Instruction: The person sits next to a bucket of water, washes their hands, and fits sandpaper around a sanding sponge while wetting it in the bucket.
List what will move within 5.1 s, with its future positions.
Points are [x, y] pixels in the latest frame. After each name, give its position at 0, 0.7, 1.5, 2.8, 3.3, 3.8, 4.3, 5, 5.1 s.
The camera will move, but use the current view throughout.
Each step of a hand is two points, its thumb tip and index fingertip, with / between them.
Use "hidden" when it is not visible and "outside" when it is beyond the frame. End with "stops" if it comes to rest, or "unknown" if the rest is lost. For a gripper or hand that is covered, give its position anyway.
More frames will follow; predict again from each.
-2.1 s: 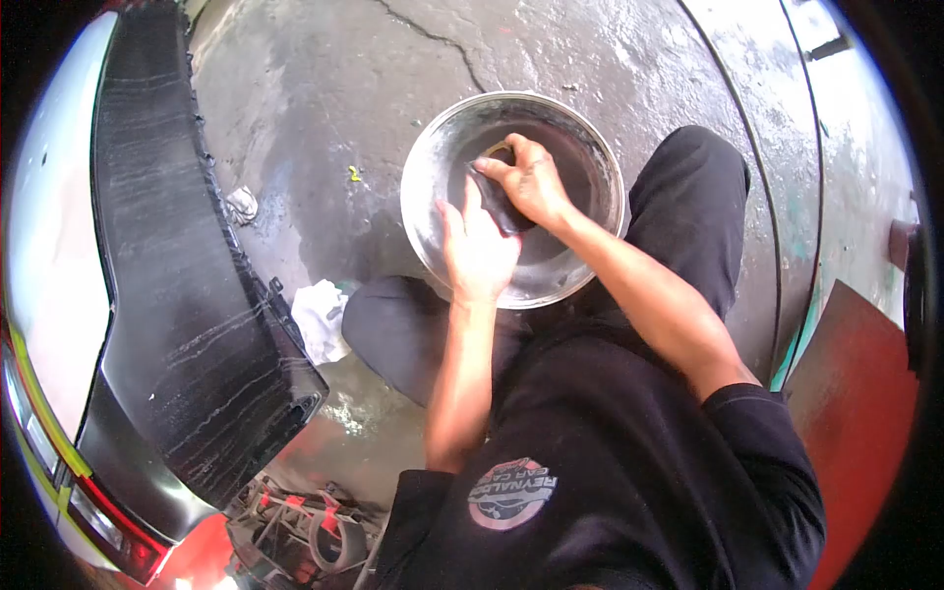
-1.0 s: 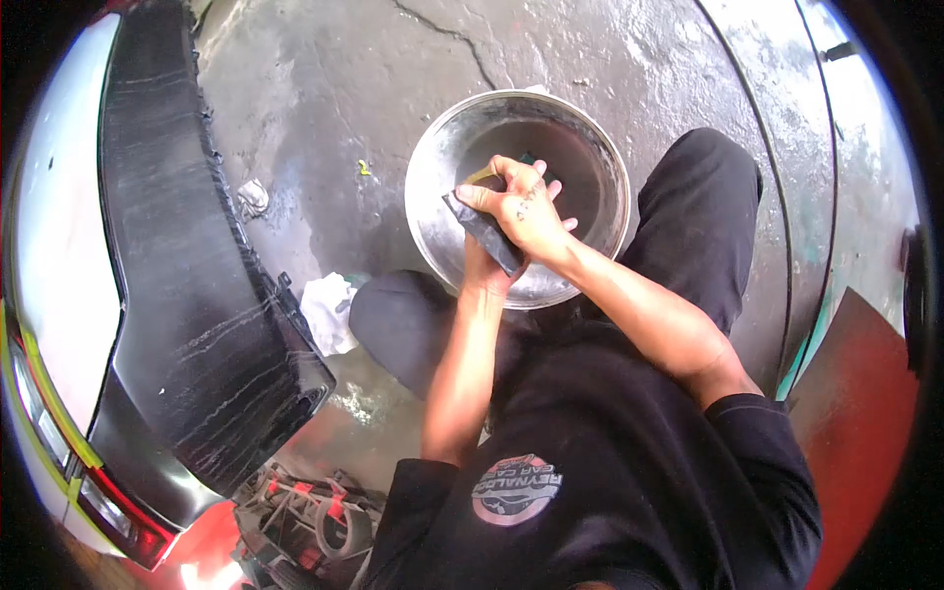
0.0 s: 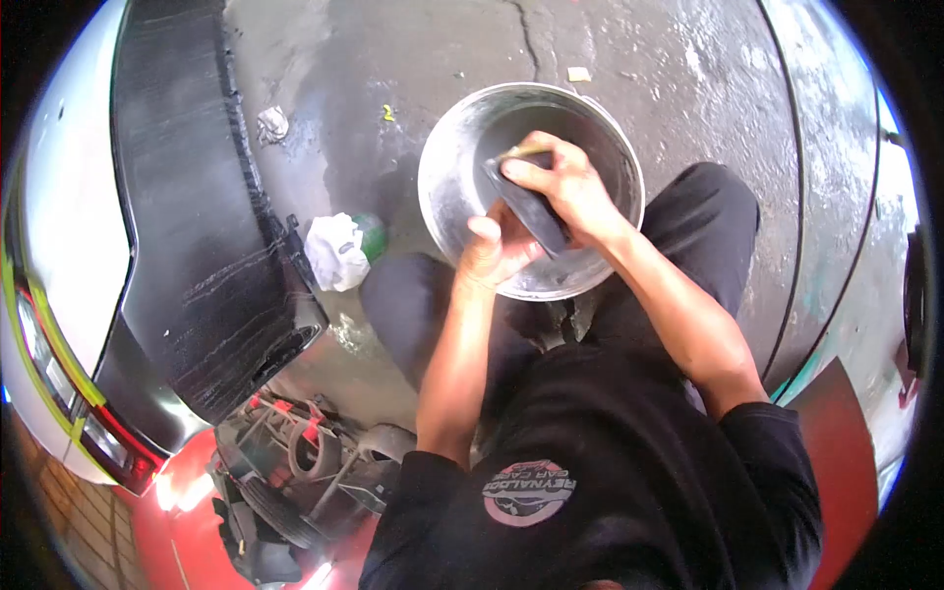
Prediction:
yellow sponge wrapped in dark sandpaper: [528, 201] [525, 231] [514, 279] [531, 267] [539, 253] [527, 236] [529, 254] stops
left hand: [484, 221]/[535, 167] [450, 264]/[445, 119] [509, 234]/[484, 186] [511, 233]/[508, 250] [507, 211]/[496, 154] [515, 209]/[536, 205] [510, 220]/[532, 254] [510, 227]/[510, 249] [514, 232]/[523, 253]
right hand: [503, 180]/[507, 178] [503, 201]/[505, 194] [503, 245]/[523, 240] [515, 237]/[527, 237] [529, 219]/[546, 213] [518, 204]/[535, 192] [507, 225]/[521, 209] [511, 223]/[508, 244] [515, 219]/[512, 234]

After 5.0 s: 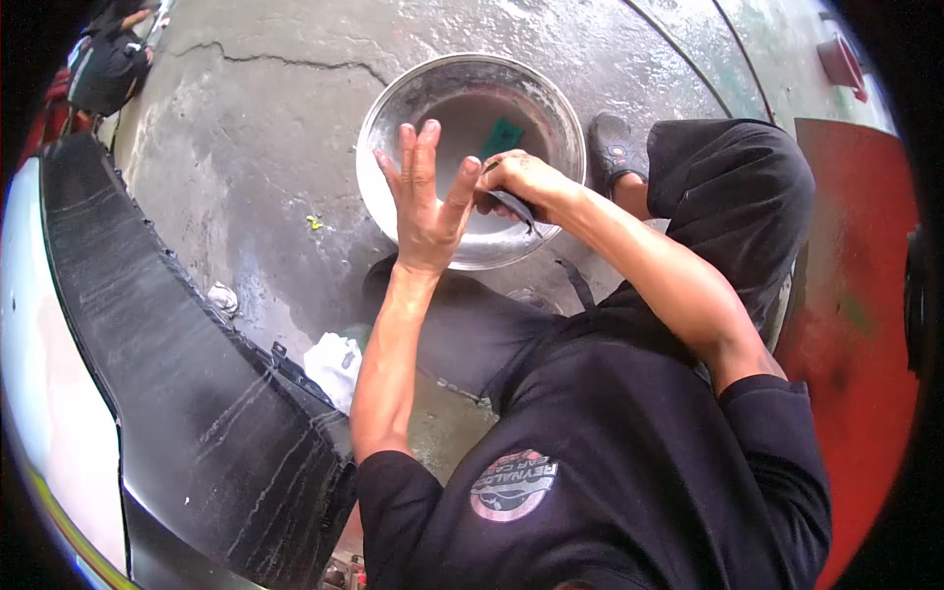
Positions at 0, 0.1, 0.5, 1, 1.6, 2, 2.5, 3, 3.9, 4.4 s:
yellow sponge wrapped in dark sandpaper: [509, 201] [510, 205] [519, 184] [507, 181] [492, 186] [495, 190] [486, 198] [465, 190] [479, 138] [456, 199]
left hand: [473, 186]/[483, 162] [480, 189]/[498, 165] [472, 182]/[448, 170] [471, 179]/[449, 177] [462, 189]/[446, 198] [461, 193]/[447, 197] [459, 158]/[448, 128] [386, 155]/[459, 126] [378, 166]/[447, 126] [381, 170]/[445, 132]
right hand: [472, 184]/[483, 207] [473, 188]/[481, 206] [491, 152]/[500, 145] [481, 155]/[488, 151] [462, 161]/[468, 162] [459, 178]/[465, 181] [462, 163]/[466, 161] [455, 149]/[466, 141] [458, 111]/[469, 108] [433, 158]/[449, 150]

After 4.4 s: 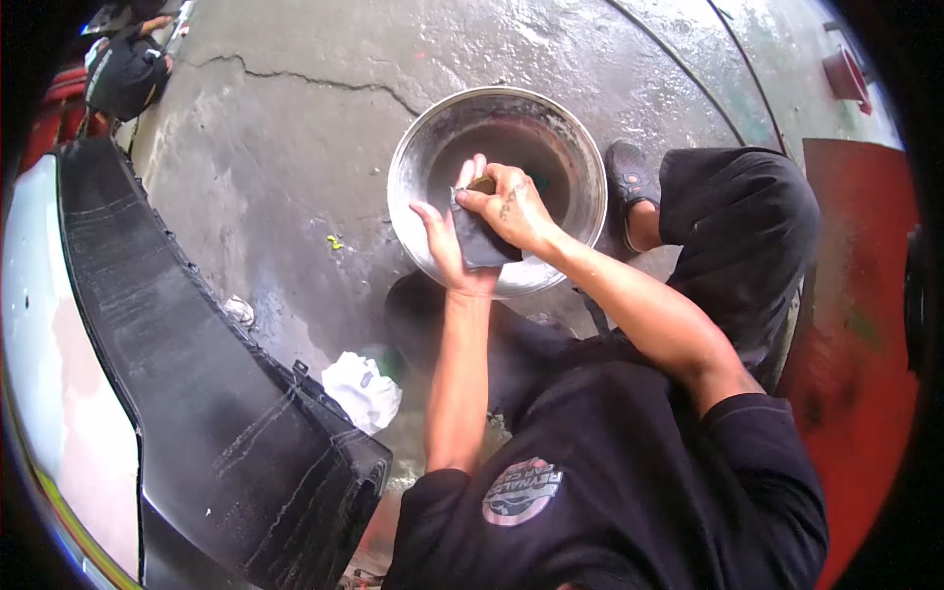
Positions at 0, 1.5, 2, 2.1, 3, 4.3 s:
yellow sponge wrapped in dark sandpaper: [482, 230] [481, 238] [484, 229] [475, 210] [483, 208] [515, 239]
left hand: [412, 200]/[473, 164] [411, 229]/[449, 184] [414, 237]/[420, 191] [426, 234]/[427, 189] [424, 235]/[419, 206] [400, 257]/[413, 197]
right hand: [462, 189]/[476, 181] [459, 206]/[474, 195] [452, 195]/[456, 182] [446, 182]/[453, 169] [456, 190]/[465, 183] [483, 221]/[491, 207]

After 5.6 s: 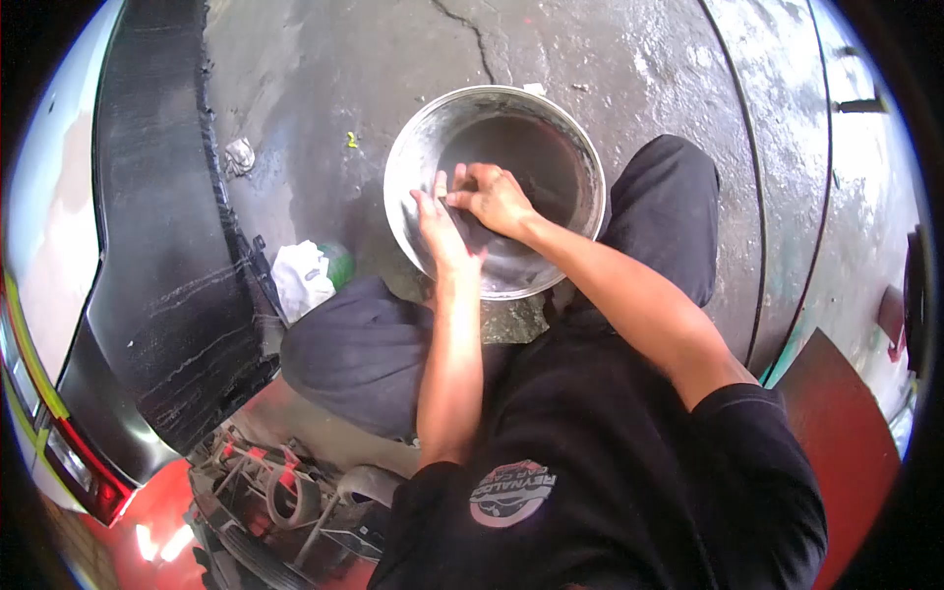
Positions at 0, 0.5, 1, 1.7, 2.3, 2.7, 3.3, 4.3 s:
yellow sponge wrapped in dark sandpaper: [475, 221] [511, 189] [458, 186] [454, 180] [475, 177] [474, 181] [434, 189] [461, 207]
left hand: [413, 191]/[446, 171] [495, 180]/[494, 184] [438, 161]/[449, 158] [461, 162]/[455, 155] [476, 149]/[471, 155] [477, 152]/[477, 155] [416, 159]/[427, 153] [441, 176]/[454, 172]
right hand: [453, 195]/[465, 182] [501, 167]/[506, 165] [484, 149]/[469, 152] [470, 170]/[465, 151] [492, 135]/[449, 155] [501, 127]/[452, 159] [475, 212]/[465, 164] [514, 222]/[466, 183]

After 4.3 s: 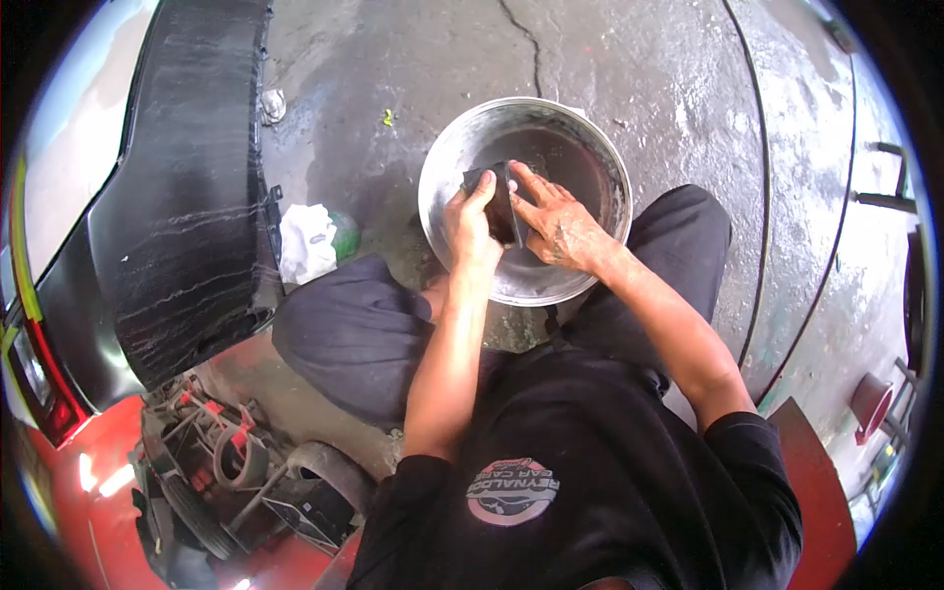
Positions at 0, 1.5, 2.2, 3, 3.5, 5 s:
yellow sponge wrapped in dark sandpaper: [494, 205] [466, 206] [461, 198] [482, 209] [470, 202] [509, 209]
left hand: [483, 171]/[495, 170] [469, 177]/[473, 176] [467, 175]/[466, 165] [483, 185]/[490, 184] [453, 176]/[467, 173] [492, 163]/[510, 183]
right hand: [538, 231]/[504, 183] [546, 216]/[500, 203] [544, 232]/[507, 219] [543, 225]/[493, 208] [542, 225]/[503, 174] [547, 252]/[509, 203]

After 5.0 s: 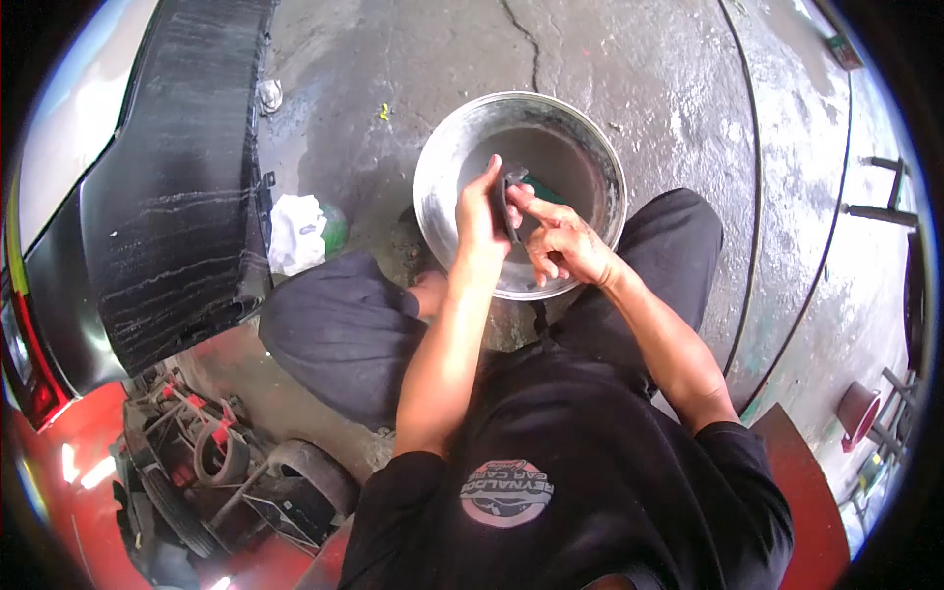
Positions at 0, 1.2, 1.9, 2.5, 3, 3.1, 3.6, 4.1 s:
yellow sponge wrapped in dark sandpaper: [504, 202] [475, 211] [468, 210] [501, 197] [506, 196] [500, 199] [511, 198] [508, 193]
left hand: [490, 156]/[507, 176] [470, 182]/[486, 189] [459, 191]/[481, 199] [494, 163]/[496, 167] [493, 165]/[499, 163] [498, 169]/[507, 169] [495, 171]/[496, 167] [510, 164]/[517, 164]
right hand: [542, 245]/[505, 196] [535, 239]/[484, 209] [566, 203]/[519, 163] [533, 204]/[518, 169] [572, 171]/[548, 132] [568, 180]/[547, 140] [573, 175]/[550, 136] [559, 192]/[528, 163]

